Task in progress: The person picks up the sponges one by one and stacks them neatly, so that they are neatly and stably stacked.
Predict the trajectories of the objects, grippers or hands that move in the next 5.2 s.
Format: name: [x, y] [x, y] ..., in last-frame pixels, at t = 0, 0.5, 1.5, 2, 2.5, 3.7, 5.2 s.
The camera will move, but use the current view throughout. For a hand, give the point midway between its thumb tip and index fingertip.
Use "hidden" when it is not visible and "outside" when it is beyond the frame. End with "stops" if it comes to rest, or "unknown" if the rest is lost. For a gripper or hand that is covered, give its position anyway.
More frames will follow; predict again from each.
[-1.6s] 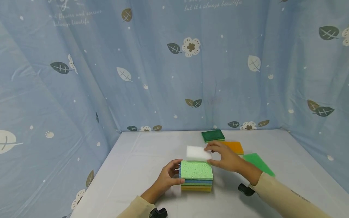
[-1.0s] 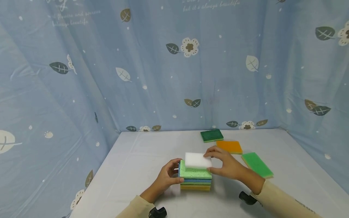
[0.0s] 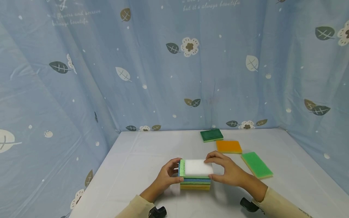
right hand: [205, 172] [204, 171] [204, 172] [204, 172] [204, 171] [214, 170] [247, 164]

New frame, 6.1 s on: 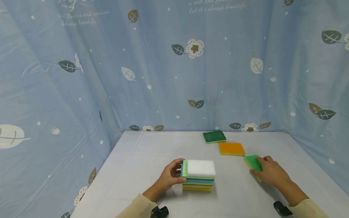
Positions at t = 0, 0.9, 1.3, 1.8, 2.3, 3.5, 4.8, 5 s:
bright green and yellow sponge: [257, 166] [258, 163] [255, 160] [248, 158] [243, 157] [232, 155] [221, 150] [218, 151]
right hand: [255, 167] [259, 163] [256, 162] [248, 161] [243, 161] [231, 158] [220, 154] [217, 155]

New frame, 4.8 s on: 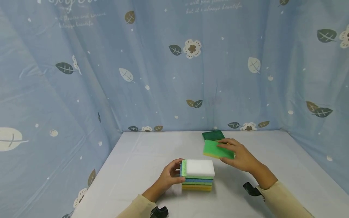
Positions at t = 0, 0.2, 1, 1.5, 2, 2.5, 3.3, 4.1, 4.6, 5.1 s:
bright green and yellow sponge: [219, 150] [216, 150] [209, 155] [204, 158] [201, 160] [199, 162] stops
right hand: [219, 154] [215, 154] [208, 159] [204, 163] [201, 165] [198, 167] [199, 166] [202, 166] [203, 164] [212, 156]

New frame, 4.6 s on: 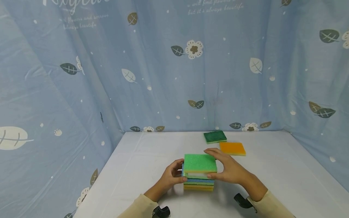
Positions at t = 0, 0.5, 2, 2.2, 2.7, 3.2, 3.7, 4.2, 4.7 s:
right hand: [205, 164] [213, 156] [231, 154] [232, 154] stops

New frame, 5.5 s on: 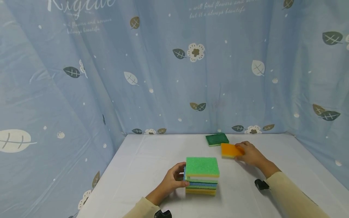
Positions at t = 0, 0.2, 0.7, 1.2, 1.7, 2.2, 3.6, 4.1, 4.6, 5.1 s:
orange sponge: [233, 150] [232, 150] [231, 149] [229, 149] [227, 148] [226, 146] [220, 146] [215, 147] [212, 151] [208, 154]
right hand: [235, 154] [235, 153] [233, 152] [230, 151] [229, 150] [228, 149] [221, 150] [217, 151] [214, 154] [211, 157]

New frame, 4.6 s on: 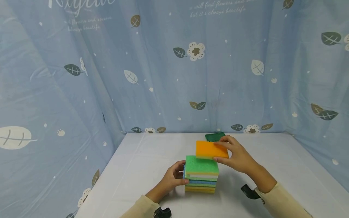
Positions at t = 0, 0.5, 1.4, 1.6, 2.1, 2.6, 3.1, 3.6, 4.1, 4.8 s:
orange sponge: [212, 150] [208, 152] [204, 157] [203, 158] [203, 159] stops
right hand: [213, 153] [210, 155] [206, 160] [205, 161] stops

